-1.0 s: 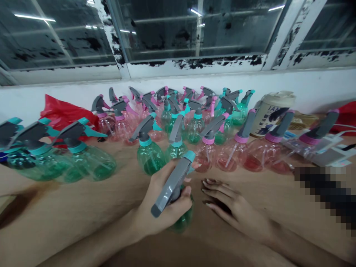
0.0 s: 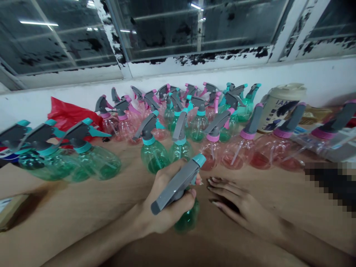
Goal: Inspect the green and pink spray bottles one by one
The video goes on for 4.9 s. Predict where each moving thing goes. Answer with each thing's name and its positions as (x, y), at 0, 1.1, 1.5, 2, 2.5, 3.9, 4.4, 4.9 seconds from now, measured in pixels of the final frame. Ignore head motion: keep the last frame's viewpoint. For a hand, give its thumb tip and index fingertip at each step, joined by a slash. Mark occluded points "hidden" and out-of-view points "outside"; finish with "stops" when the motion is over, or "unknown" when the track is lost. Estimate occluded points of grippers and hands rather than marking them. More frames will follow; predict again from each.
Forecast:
left hand: (191, 189)/(201, 187) (190, 192)/(207, 173) (190, 189)/(201, 186) (192, 187)/(193, 192) (191, 186)/(196, 188) (192, 185)/(197, 181) (194, 185)/(200, 184) (194, 184)/(197, 181)

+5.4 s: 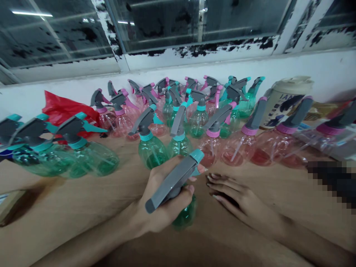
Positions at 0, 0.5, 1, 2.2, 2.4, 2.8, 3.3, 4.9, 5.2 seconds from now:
green spray bottle with grey and teal trigger: (179, 192) (178, 191) (178, 189) (116, 163) (118, 156) (119, 150) (118, 148) (115, 144) (115, 144)
green spray bottle with grey and teal trigger: (147, 139) (147, 139) (147, 139) (147, 139) (147, 139) (149, 142) (149, 148) (189, 219) (194, 217)
left hand: (191, 186)/(200, 180) (190, 183)/(197, 178) (200, 187)/(191, 160) (118, 158)/(110, 154) (121, 152)/(112, 151) (121, 146)/(112, 146) (120, 144)/(111, 145) (204, 217)/(217, 198) unknown
right hand: (219, 199)/(207, 189) (218, 199)/(207, 190) (219, 199)/(207, 189) (149, 163)/(154, 148) (149, 160)/(156, 143) (141, 153)/(157, 130) (141, 159)/(156, 141) outside/(192, 202) (224, 200)/(218, 182)

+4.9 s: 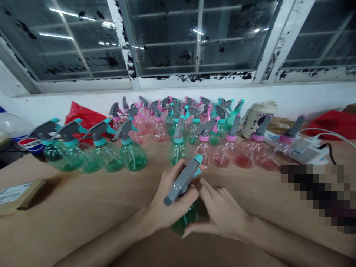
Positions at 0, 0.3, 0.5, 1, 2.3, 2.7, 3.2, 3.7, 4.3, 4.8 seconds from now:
green spray bottle with grey and teal trigger: (184, 194) (188, 190) (190, 187) (189, 184) (186, 183) (187, 181) stops
right hand: (185, 233)/(187, 190) (214, 193)/(210, 180) (218, 187)/(211, 177) (219, 185)/(212, 178) (222, 187)/(214, 179) stops

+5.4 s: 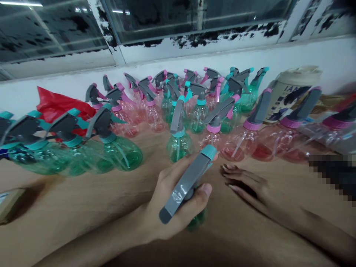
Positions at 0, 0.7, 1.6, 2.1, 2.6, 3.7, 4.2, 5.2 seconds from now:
green spray bottle with grey and teal trigger: (191, 195) (189, 196) (178, 206) (144, 178) (142, 154) (145, 137) stops
green spray bottle with grey and teal trigger: (179, 136) (179, 136) (179, 136) (179, 136) (179, 140) (200, 201) (190, 201) (197, 179)
left hand: (207, 186)/(213, 167) (205, 190)/(210, 168) (192, 199)/(178, 159) (151, 175)/(144, 169) (147, 149)/(142, 143) (199, 232)/(180, 167) (203, 199)/(216, 172) (206, 174)/(218, 163)
right hand: (235, 189)/(224, 177) (236, 190)/(225, 175) (224, 188)/(219, 171) (182, 160)/(192, 136) (168, 153)/(183, 138) (184, 231)/(203, 181) (186, 255)/(196, 189) (221, 197)/(211, 181)

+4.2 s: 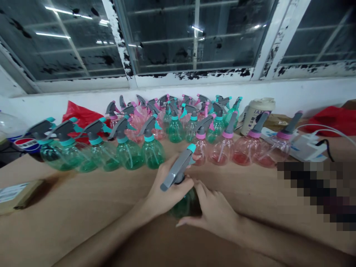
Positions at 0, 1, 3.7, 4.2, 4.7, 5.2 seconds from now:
green spray bottle with grey and teal trigger: (181, 183) (186, 164) stops
left hand: (189, 178)/(197, 160) (192, 164)/(200, 156) (191, 165)/(201, 158) (191, 167)/(194, 167) (191, 164)/(192, 165) (191, 165)/(195, 163)
right hand: (176, 227)/(187, 182) (207, 191)/(200, 179) stops

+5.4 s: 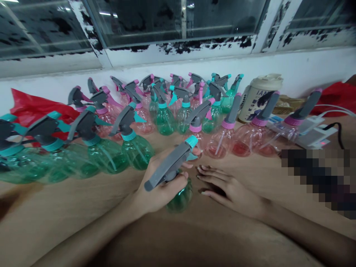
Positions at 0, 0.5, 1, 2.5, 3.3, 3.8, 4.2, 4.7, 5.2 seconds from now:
green spray bottle with grey and teal trigger: (175, 177) (174, 178) (174, 173) hidden (175, 175) (175, 176) (174, 177) (169, 175) (167, 155)

